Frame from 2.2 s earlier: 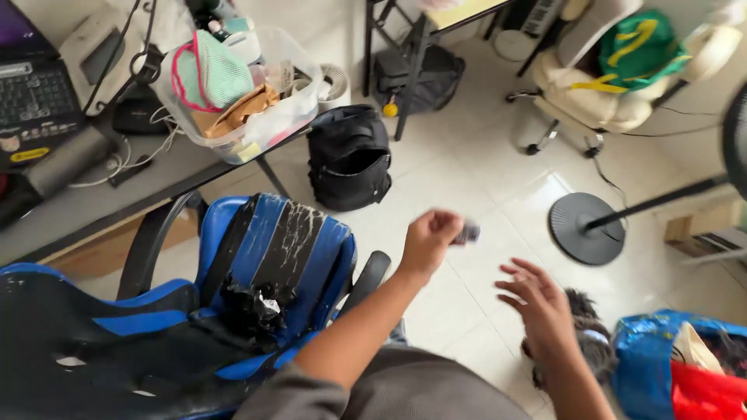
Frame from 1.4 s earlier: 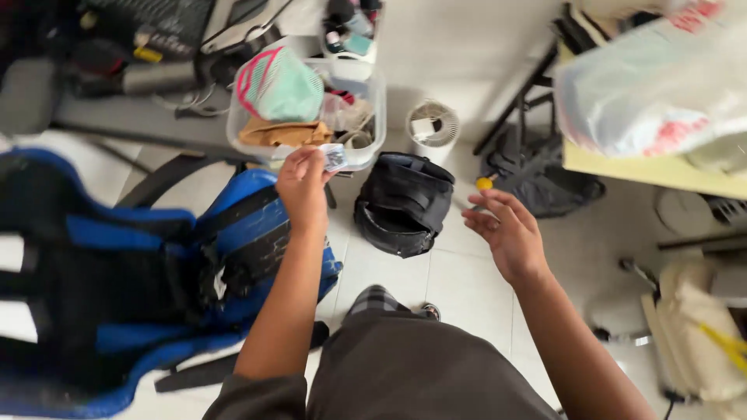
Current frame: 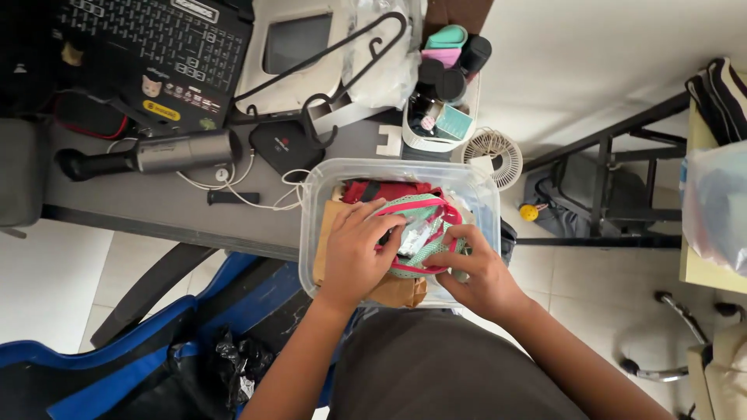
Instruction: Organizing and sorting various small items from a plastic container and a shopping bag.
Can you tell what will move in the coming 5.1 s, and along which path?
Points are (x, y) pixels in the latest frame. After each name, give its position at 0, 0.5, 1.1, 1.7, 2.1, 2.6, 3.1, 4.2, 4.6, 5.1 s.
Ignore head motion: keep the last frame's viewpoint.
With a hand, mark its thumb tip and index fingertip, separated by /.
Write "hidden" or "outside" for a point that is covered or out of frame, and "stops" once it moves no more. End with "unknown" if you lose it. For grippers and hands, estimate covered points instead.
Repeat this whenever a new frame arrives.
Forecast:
mint mesh pouch with pink zipper: (418, 234) (417, 240) (414, 238) (443, 197) (465, 190) (447, 222) (440, 285) (528, 313) (607, 302) (646, 273)
left hand: (398, 229)/(399, 222) (392, 241)/(419, 219) (401, 249)/(410, 217) (408, 207)/(402, 182) (403, 191)/(401, 170) (406, 216)/(406, 211) (433, 223)/(444, 226) (612, 322)/(614, 322) (663, 299)/(656, 294) (743, 241)/(731, 239)
right hand: (439, 275)/(427, 261) (433, 279)/(422, 244) (429, 277)/(424, 246) (469, 222)/(476, 179) (511, 196)/(493, 178) (487, 222)/(470, 197) (469, 233)/(445, 231) (603, 329)/(603, 319) outside (737, 318)/outside

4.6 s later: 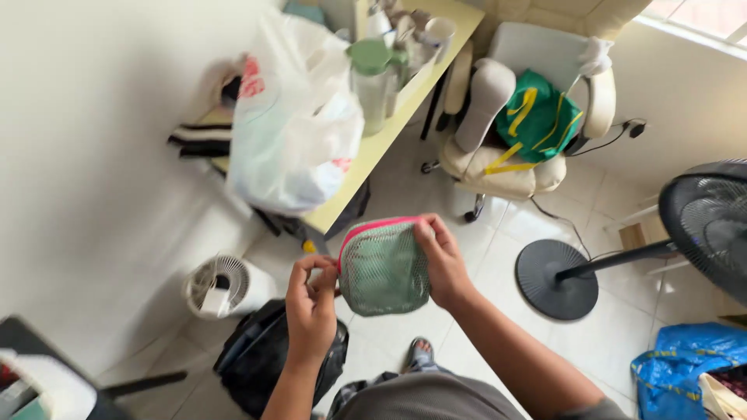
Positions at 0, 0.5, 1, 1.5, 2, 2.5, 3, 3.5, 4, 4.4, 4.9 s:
mint mesh pouch with pink zipper: (385, 266) (395, 220) (443, 94) (425, 29) (394, 44) (412, 55) stops
white plastic shopping bag with red print: (294, 117) (294, 117) (294, 117) (294, 117) (294, 117) (294, 117) (294, 117) (240, 207) (224, 255) (283, 213) (301, 205)
teal folded bag: hidden hidden hidden (193, 279) (193, 279) (193, 279) (193, 279) (193, 279) (193, 279) (193, 279) (326, 230)
left hand: (332, 274)/(332, 272) (352, 186)/(352, 188) (356, 120)/(353, 116) (351, 127)/(348, 134) (335, 130)/(336, 142) (323, 127)/(334, 142) (301, 180)/(291, 200) (195, 332)/(210, 329) (199, 331)/(163, 346) (329, 260)/(327, 245) (298, 285)/(266, 239)
right hand: (426, 226)/(418, 229) (414, 212)/(417, 189) (450, 84)/(453, 75) (435, 13)/(440, 7) (406, 25)/(409, 27) (415, 5)/outside (351, 1)/outside (296, 200)/(267, 202) (334, 276)/(335, 273) (331, 264)/(327, 256) (340, 280)/(282, 250)

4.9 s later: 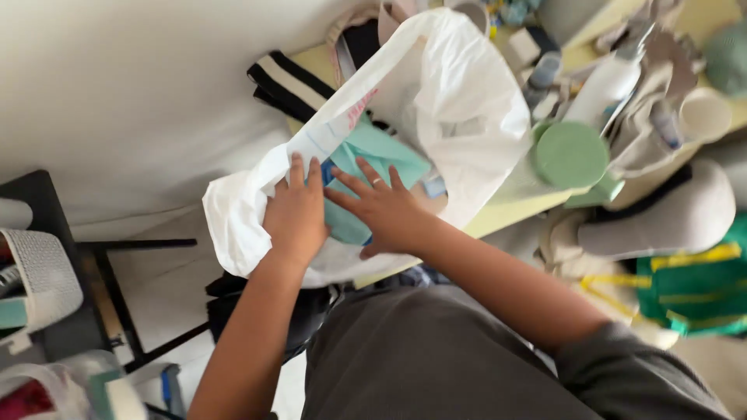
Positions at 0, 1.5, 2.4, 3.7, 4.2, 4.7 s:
white plastic shopping bag with red print: (373, 146) (375, 162) (400, 152) (408, 179) (422, 177) (423, 175)
teal folded bag: (373, 169) (407, 192) (432, 199) (432, 199) (414, 217) (430, 247)
pink box with black lettering: hidden (351, 175) (351, 175) (352, 209) (359, 263) (369, 243)
cream paper packet with yellow hexagon: (325, 227) (325, 227) (340, 213) (385, 259) stops
blue patterned packet: (328, 171) (374, 251) hidden hidden hidden hidden
left hand: (321, 233)/(313, 164) (312, 192)/(316, 187) (308, 232)/(308, 232) (292, 125)/(284, 120) (300, 121)/(292, 121) (306, 121)/(300, 124)
right hand: (369, 256)/(324, 189) (388, 276)/(393, 233) (370, 285)/(376, 191) (376, 254)/(369, 197) (365, 260)/(350, 254) (381, 236)/(376, 185)

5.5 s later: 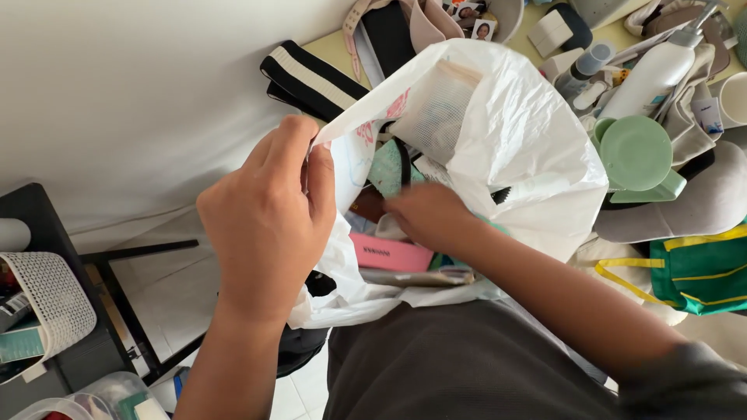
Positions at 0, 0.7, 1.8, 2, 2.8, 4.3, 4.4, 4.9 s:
white plastic shopping bag with red print: (449, 181) (453, 184) (434, 177) (439, 177) (442, 183) (434, 188) (431, 189) (428, 186)
small black box: hidden (402, 190) (382, 194) (383, 201) (382, 215) hidden hidden hidden
white mesh pouch with beige zipper: (438, 111) (438, 111) (438, 111) (438, 111) (438, 111) (448, 156) (447, 163) (481, 107)
left hand: (316, 141)/(309, 145) (319, 136)/(310, 141) (318, 148)/(310, 148) (312, 147)/(303, 147) (311, 147)/(304, 147) (400, 202)/(419, 185) (397, 203)/(413, 189) (399, 209)/(405, 193)
right hand: (403, 226)/(389, 213) (416, 224)/(420, 201) (405, 210)/(391, 179) (406, 208)/(402, 181) (393, 225)/(391, 206) (445, 161)/(471, 141) (440, 169)/(457, 128) (460, 127)/(473, 92)

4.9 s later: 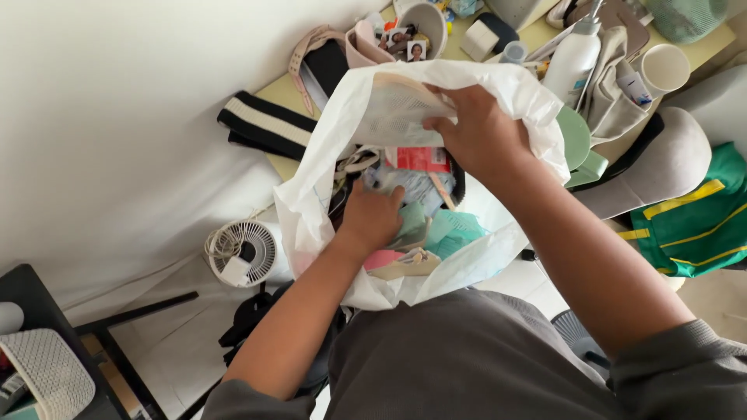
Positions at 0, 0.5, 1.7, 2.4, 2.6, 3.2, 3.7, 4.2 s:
white plastic shopping bag with red print: (414, 184) (413, 177) (414, 183) (403, 195) (406, 199) (413, 190) stops
white mesh pouch with beige zipper: (403, 114) (411, 107) (425, 119) (423, 121) (423, 126) (424, 120) (407, 124) (410, 120)
left hand: (394, 210)/(398, 194) (416, 176)/(435, 154) (382, 197)/(386, 189) (353, 240)/(364, 241) (382, 246)/(364, 227) (396, 257)/(385, 230) (400, 224)/(410, 184) (402, 215)/(414, 202)
right hand: (428, 123)/(433, 86) (429, 124)/(437, 88) (432, 129)/(431, 92) (432, 136)/(432, 102) (435, 139)/(433, 105) (440, 131)/(435, 102) (432, 131)/(437, 112) (434, 128)/(435, 106)

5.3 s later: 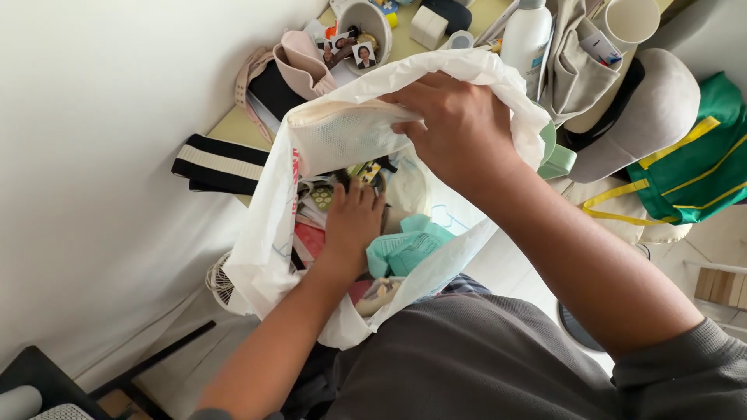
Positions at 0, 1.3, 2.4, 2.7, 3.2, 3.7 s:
white plastic shopping bag with red print: (379, 192) (387, 175) (350, 194) (336, 206) (292, 177) (347, 215)
teal folded bag: (409, 246) (409, 246) (379, 259) (392, 262) (313, 209) (313, 209)
white mesh pouch with beige zipper: (344, 134) (314, 113) (314, 113) (314, 113) (286, 140) (315, 222)
left hand: (386, 222)/(377, 199) (419, 258)/(386, 259) (371, 353)/(361, 305) (321, 344)/(321, 318) (317, 335)/(314, 338) (388, 350)/(362, 286)
right hand: (399, 129)/(388, 98) (463, 222)/(444, 217) (405, 258)/(381, 228) (402, 234)/(404, 229) (373, 143)/(348, 87) (413, 201)/(395, 198)

